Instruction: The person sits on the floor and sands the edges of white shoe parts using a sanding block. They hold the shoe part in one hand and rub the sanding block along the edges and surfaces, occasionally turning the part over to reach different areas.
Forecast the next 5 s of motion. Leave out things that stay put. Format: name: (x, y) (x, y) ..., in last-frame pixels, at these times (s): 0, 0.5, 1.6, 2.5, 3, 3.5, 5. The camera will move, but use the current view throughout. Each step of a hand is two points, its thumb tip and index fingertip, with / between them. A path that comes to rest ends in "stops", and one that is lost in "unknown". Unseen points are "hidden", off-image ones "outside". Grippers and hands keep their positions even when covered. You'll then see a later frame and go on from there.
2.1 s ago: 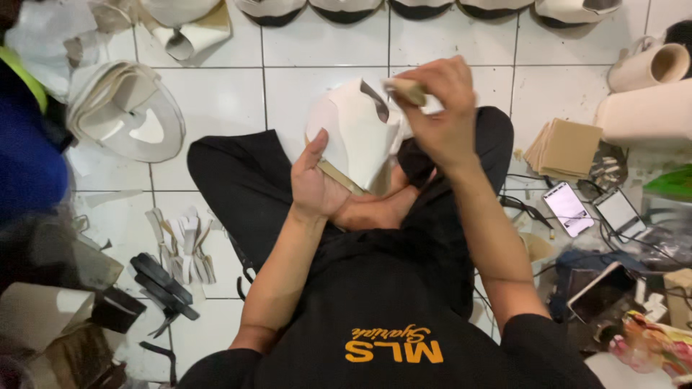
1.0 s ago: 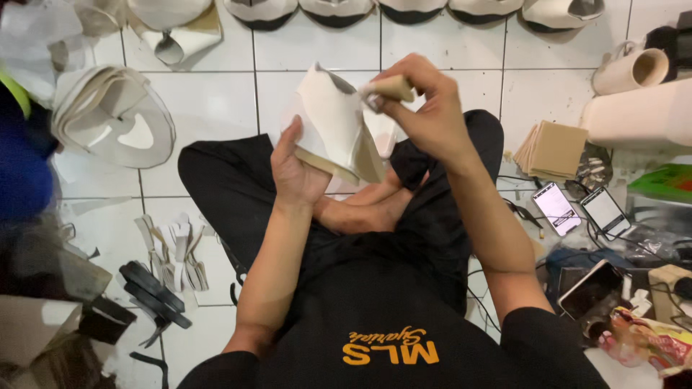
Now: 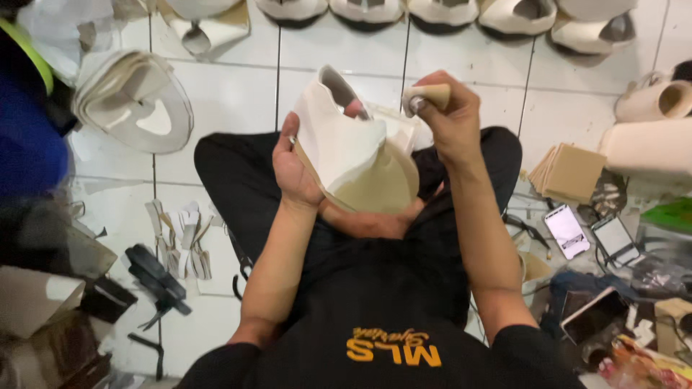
tan folded sanding block: (428, 97) (431, 115) (419, 139) (412, 104) (427, 103) (442, 137) (442, 148)
white and tan shoe upper: (351, 146) (354, 146) (349, 170) (345, 123) (309, 85) outside outside
left hand: (290, 125)/(327, 105) (284, 134)/(322, 105) (313, 130)/(358, 113) (345, 147)/(356, 114) (295, 85)/(300, 63) outside (63, 76)/(78, 107)
right hand: (409, 108)/(416, 95) (412, 128)/(414, 114) (406, 134)/(403, 131) (397, 106)/(408, 98) (419, 111)/(432, 104) (431, 141)/(436, 142) (433, 151)/(441, 145)

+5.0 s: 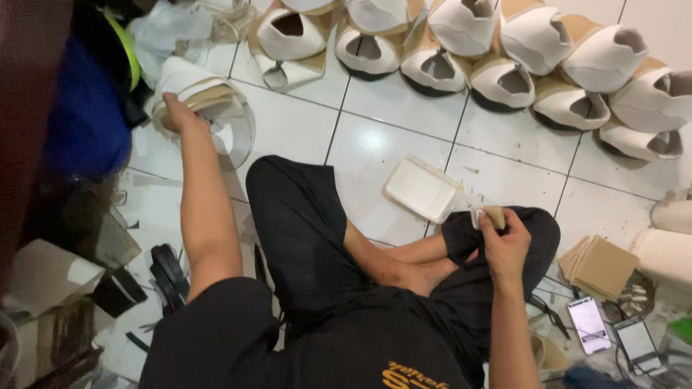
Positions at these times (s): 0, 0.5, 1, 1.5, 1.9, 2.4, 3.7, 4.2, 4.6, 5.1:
tan folded sanding block: (491, 217) (470, 219) (465, 209) (461, 208) (461, 208) (461, 213) (466, 217) (435, 187) (425, 185) (421, 198)
stack of nested shoe uppers: (201, 106) (310, 131) (358, 149) (348, 140) (357, 149) (365, 142) (414, 174) stops
white and tan shoe upper: hidden hidden hidden hidden hidden hidden (274, 116) (318, 153) (316, 182) (335, 175)
left hand: (161, 77)/(160, 104) (322, 119)/(317, 118) (331, 136)/(345, 136) (320, 130)/(320, 125) (327, 109)/(328, 113) (335, 113)/(339, 114) (260, 85)/(248, 102) (278, 148)/(292, 122) (267, 174)/(293, 145) (331, 183)/(343, 158)
right hand: (481, 218)/(490, 214) (460, 223)/(464, 223) (455, 215)/(459, 215) (450, 214)/(457, 211) (449, 215)/(457, 210) (449, 221)/(457, 216) (456, 224)/(459, 226) (432, 195)/(433, 189) (423, 195)/(426, 188) (418, 209)/(424, 201)

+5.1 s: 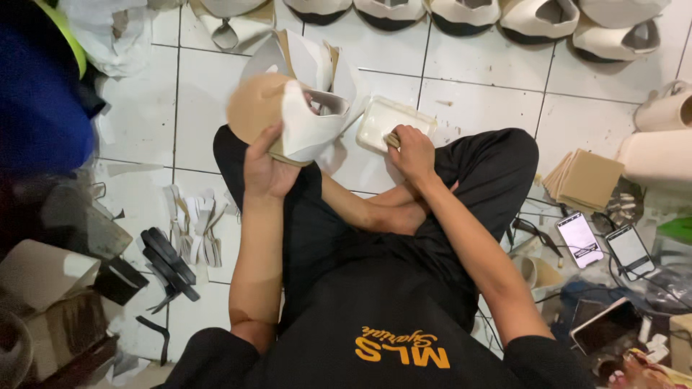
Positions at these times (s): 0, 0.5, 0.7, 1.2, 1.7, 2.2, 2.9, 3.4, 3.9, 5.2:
tan folded sanding block: (393, 139) (392, 136) (395, 133) (440, 113) (412, 104) (386, 146) (382, 157) (418, 101) (406, 123) (424, 102)
white and tan shoe upper: (285, 117) (280, 90) (292, 96) (314, 79) (342, 96) (345, 96) (346, 95) (352, 103) (347, 104) (359, 100)
left hand: (281, 124)/(292, 98) (270, 119)/(276, 92) (283, 116)/(286, 89) (329, 113)/(323, 88) (361, 137)/(357, 114) (360, 131)/(358, 110) (362, 125)/(362, 109) (363, 147)/(361, 114) (365, 134)/(365, 110) (367, 143)/(370, 112)
right hand: (391, 151)/(396, 142) (394, 148)/(397, 144) (394, 149)/(399, 144) (430, 123)/(434, 113) (406, 119)/(401, 111) (384, 153)/(382, 141) (379, 161)/(377, 156) (417, 112)/(416, 106) (397, 130)/(396, 122) (423, 111)/(417, 107)

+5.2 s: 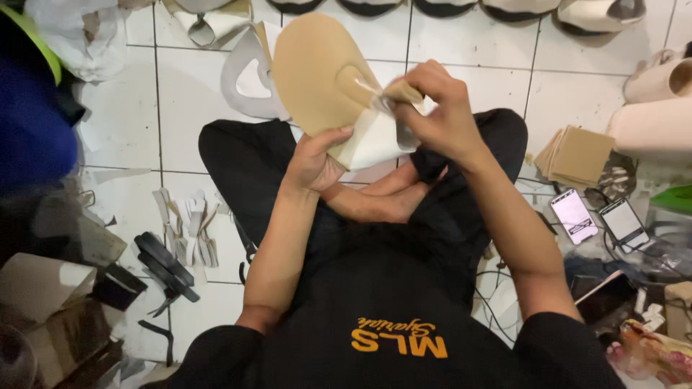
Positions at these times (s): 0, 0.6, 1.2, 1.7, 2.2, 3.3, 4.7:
tan folded sanding block: (401, 93) (383, 122) (370, 152) (403, 106) (421, 78) (387, 130) (393, 104)
white and tan shoe upper: (337, 95) (332, 106) (336, 103) (346, 105) (330, 108) (318, 104) (339, 110)
left hand: (349, 138)/(350, 106) (332, 105)/(357, 89) (329, 110)/(347, 90) (347, 134)/(355, 109) (295, 115)/(308, 91) (336, 142)/(327, 106) (352, 123)/(337, 99)
right hand: (400, 102)/(394, 98) (373, 126)/(374, 116) (375, 145)/(378, 139) (405, 96)/(401, 94) (415, 95)/(407, 80) (386, 143)/(389, 137) (392, 115)/(386, 107)

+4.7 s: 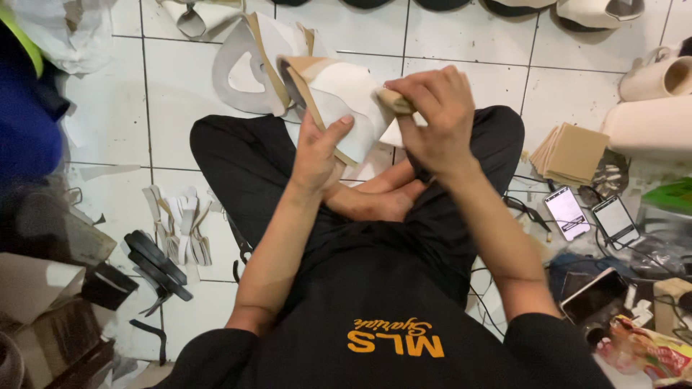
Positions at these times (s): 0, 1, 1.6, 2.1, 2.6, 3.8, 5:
tan folded sanding block: (394, 100) (421, 89) (379, 119) (382, 111) (382, 150) (424, 110) (428, 110)
white and tan shoe upper: (337, 106) (346, 110) (337, 100) (343, 105) (350, 121) (356, 118) (362, 119)
left hand: (351, 119)/(335, 94) (362, 134)/(345, 101) (370, 140)/(357, 107) (379, 144)/(370, 114) (367, 142)/(372, 119) (344, 131)/(344, 99) (372, 157)/(370, 119)
right hand: (393, 112)/(386, 103) (413, 94)/(413, 83) (379, 117)/(375, 109) (386, 113)/(382, 104) (377, 129)/(370, 136) (415, 123)/(409, 113) (430, 123)/(412, 115)

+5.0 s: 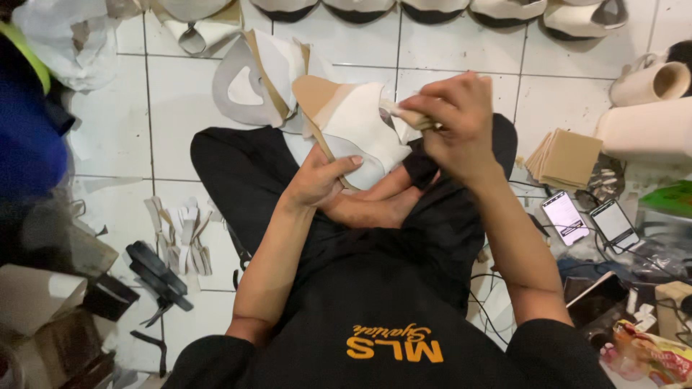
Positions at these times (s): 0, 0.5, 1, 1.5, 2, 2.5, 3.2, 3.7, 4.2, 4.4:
tan folded sanding block: (414, 117) (420, 97) (422, 94) (381, 118) (396, 101) (407, 104) (397, 121) (393, 93) (402, 110) (397, 118)
white and tan shoe upper: (353, 128) (360, 144) (351, 150) (346, 125) (339, 111) (348, 119) (342, 124) (343, 117) (360, 132) (348, 124)
left hand: (363, 163)/(361, 127) (358, 183)/(360, 137) (346, 190)/(354, 142) (357, 147)/(354, 115) (336, 122)/(339, 103) (339, 125)/(340, 107) (341, 132)/(342, 114) (344, 140)/(345, 114) (345, 151)/(351, 123) (336, 130)/(346, 109)
right hand: (416, 129)/(398, 122) (407, 103)/(405, 99) (410, 106)/(407, 97) (377, 118)/(372, 111) (385, 118)/(384, 110) (401, 108)/(396, 93) (387, 113)/(381, 103) (384, 105)/(390, 103) (398, 105)/(393, 101) (396, 114)/(383, 110)

